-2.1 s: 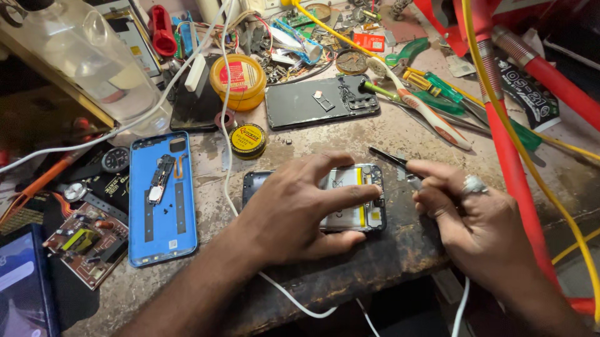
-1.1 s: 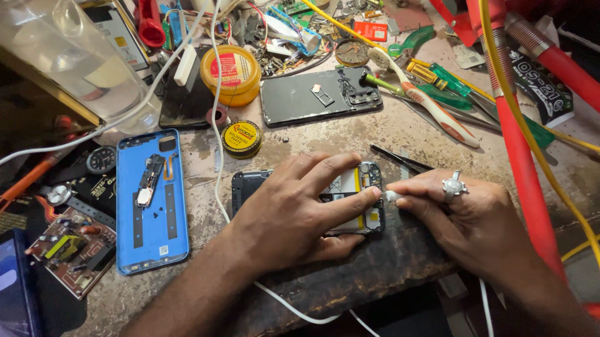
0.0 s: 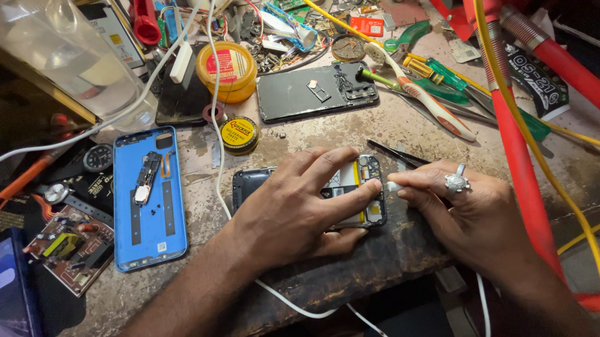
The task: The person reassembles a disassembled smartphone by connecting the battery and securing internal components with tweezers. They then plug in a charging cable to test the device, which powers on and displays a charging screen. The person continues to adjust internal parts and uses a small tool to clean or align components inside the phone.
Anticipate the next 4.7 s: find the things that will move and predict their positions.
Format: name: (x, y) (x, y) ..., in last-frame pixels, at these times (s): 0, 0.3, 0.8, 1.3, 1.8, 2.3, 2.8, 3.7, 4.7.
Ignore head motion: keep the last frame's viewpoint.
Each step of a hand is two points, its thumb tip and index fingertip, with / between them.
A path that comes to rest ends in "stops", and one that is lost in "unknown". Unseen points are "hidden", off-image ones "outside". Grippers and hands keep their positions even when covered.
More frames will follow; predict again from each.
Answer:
opened black smartphone: (319, 194) (317, 194) (312, 198) (310, 198) (306, 212) (290, 229) (297, 258) (326, 177) (327, 130)
white charging cable: (394, 187) (393, 188) (389, 193) (388, 192) (469, 282) (407, 148) stops
left hand: (358, 236)/(377, 185) (358, 236)/(377, 185) (348, 238)/(376, 187) (348, 237)/(376, 188) (351, 245)/(364, 204) (332, 282)/(335, 191) (326, 317)/(329, 210) (271, 190)/(252, 132) (290, 146)/(281, 116)
right hand: (404, 193)/(397, 177) (403, 193)/(397, 178) (401, 198)/(391, 181) (397, 199)/(391, 182) (395, 225)/(385, 198) (398, 225)/(375, 204) (374, 268)/(358, 239) (390, 199)/(393, 190) (389, 155)/(389, 148)

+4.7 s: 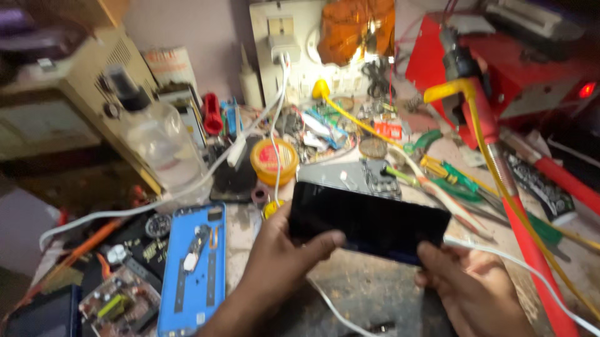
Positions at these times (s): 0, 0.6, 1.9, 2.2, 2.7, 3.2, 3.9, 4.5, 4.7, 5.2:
opened black smartphone: (368, 223) (358, 239) (318, 213) (316, 222) (272, 188) (308, 188) (332, 191) (350, 185) (347, 186) (337, 189)
left hand: (340, 238)/(331, 210) (353, 247)/(310, 209) (350, 263)/(361, 257) (354, 271)/(359, 264) (314, 238)/(318, 224) (328, 251)/(326, 219) (328, 247)/(323, 216) (346, 251)/(341, 206) (346, 254)/(340, 208) (333, 256)/(328, 211)
right hand: (425, 250)/(424, 242) (412, 271)/(415, 257) (378, 258)/(377, 252) (375, 266)/(369, 250) outside/(395, 312) outside (359, 247)/(345, 221) (371, 236)/(357, 216) (368, 238)/(356, 214) (358, 244)/(350, 218)

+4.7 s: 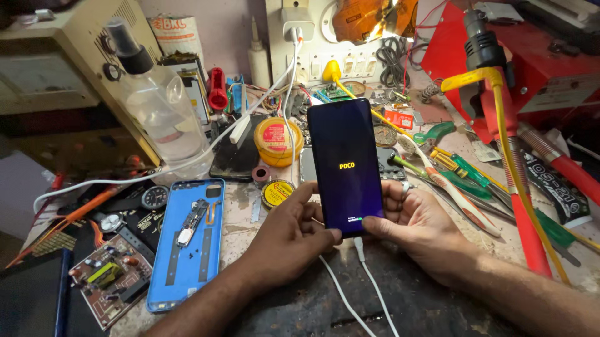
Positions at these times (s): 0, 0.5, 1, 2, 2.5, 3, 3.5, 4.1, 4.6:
opened black smartphone: (347, 167) (336, 169) (338, 179) (339, 177) (339, 176) (338, 177) (338, 179) stops
left hand: (339, 236)/(338, 189) (326, 238)/(325, 192) (327, 248)/(327, 203) (326, 245)/(327, 201) (325, 242)/(325, 198) (325, 249)/(324, 197) (325, 253)/(324, 197) (326, 253)/(320, 201) (327, 254)/(323, 203)
right hand: (364, 222)/(354, 197) (353, 227)/(347, 201) (364, 235)/(343, 204) (372, 241)/(340, 210) (368, 236)/(342, 211) (365, 237)/(342, 210) (360, 236)/(339, 208) (358, 240)/(336, 211) (348, 243)/(332, 208)

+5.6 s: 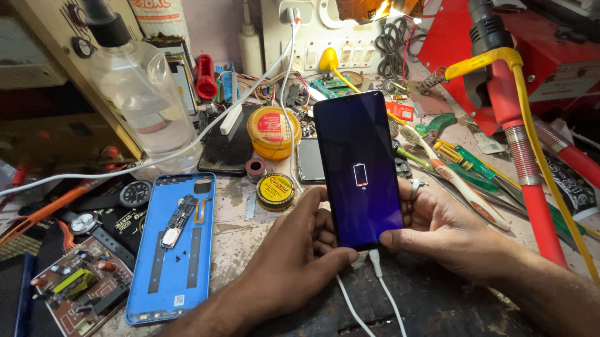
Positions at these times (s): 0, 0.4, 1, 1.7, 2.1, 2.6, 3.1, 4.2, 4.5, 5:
opened black smartphone: (359, 171) (359, 172) (359, 172) (358, 174) (358, 173) (357, 174) (384, 154) (393, 196) (400, 192) (351, 264)
left hand: (355, 257)/(345, 198) (355, 257)/(345, 198) (354, 258)/(345, 198) (353, 260)/(343, 201) (354, 260)/(341, 201) (351, 260)/(341, 201) (357, 265)/(340, 226) (213, 281)/(204, 246) (190, 271)/(173, 243) (186, 247)/(185, 229)
right hand: (381, 239)/(356, 203) (379, 240)/(355, 202) (378, 239)/(353, 201) (379, 240)/(354, 204) (379, 240)/(354, 202) (377, 241)/(355, 204) (390, 223)/(379, 193) (403, 275)/(397, 227) (435, 293)/(446, 245) (411, 323)/(404, 279)

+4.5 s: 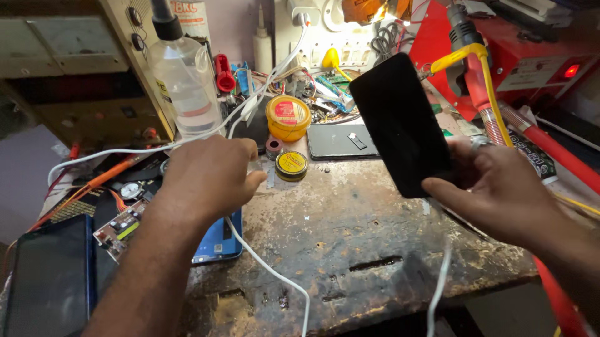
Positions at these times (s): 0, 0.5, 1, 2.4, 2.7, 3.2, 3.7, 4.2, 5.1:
opened black smartphone: (401, 126) (367, 185) (381, 153) (351, 148) (362, 149) (367, 155) (357, 145) (357, 143) (368, 136)
left hand: (261, 180)/(246, 165) (257, 165)/(253, 156) (285, 149)/(284, 130) (389, 243)/(398, 177) (391, 236)/(369, 151) (388, 241)/(362, 147) (384, 218)/(331, 157) (384, 215)/(333, 158) (362, 203)/(345, 154)
right hand: (426, 189)/(432, 161) (411, 217)/(405, 191) (415, 203)/(406, 176) (365, 200)/(365, 165) (401, 156)/(385, 146) (404, 155)/(398, 153) (383, 186)/(381, 148) (382, 186)/(381, 148) (381, 194)/(368, 174)

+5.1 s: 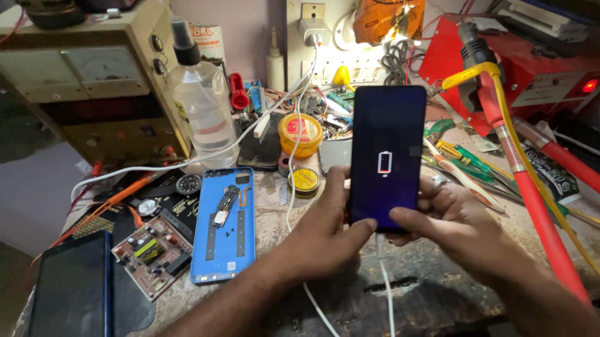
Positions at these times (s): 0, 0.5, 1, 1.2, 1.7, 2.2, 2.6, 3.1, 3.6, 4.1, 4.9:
opened black smartphone: (385, 159) (388, 187) (376, 224) (377, 227) (369, 227) (376, 233) stops
small black speaker module: (225, 206) (225, 206) (225, 206) (225, 206) (225, 206) (225, 206) (225, 206) (227, 199) (364, 165) (425, 182) (438, 205)
left hand: (380, 228)/(361, 176) (303, 206)/(301, 189) (289, 218)/(287, 212) (319, 207)/(316, 200) (369, 245)/(366, 212) (284, 114)/(284, 114) (231, 138)/(224, 136) (220, 117)/(219, 123) (363, 180)/(355, 161) (437, 182)/(435, 177) (450, 200)/(444, 171)
right hand: (399, 218)/(385, 196) (430, 230)/(431, 208) (436, 260)/(405, 227) (440, 265)/(405, 231) (434, 262)/(419, 233) (445, 195)/(445, 185) (279, 205)/(267, 200) (245, 196)/(230, 196) (368, 169)/(354, 143) (459, 168)/(446, 171) (461, 202)/(433, 169)

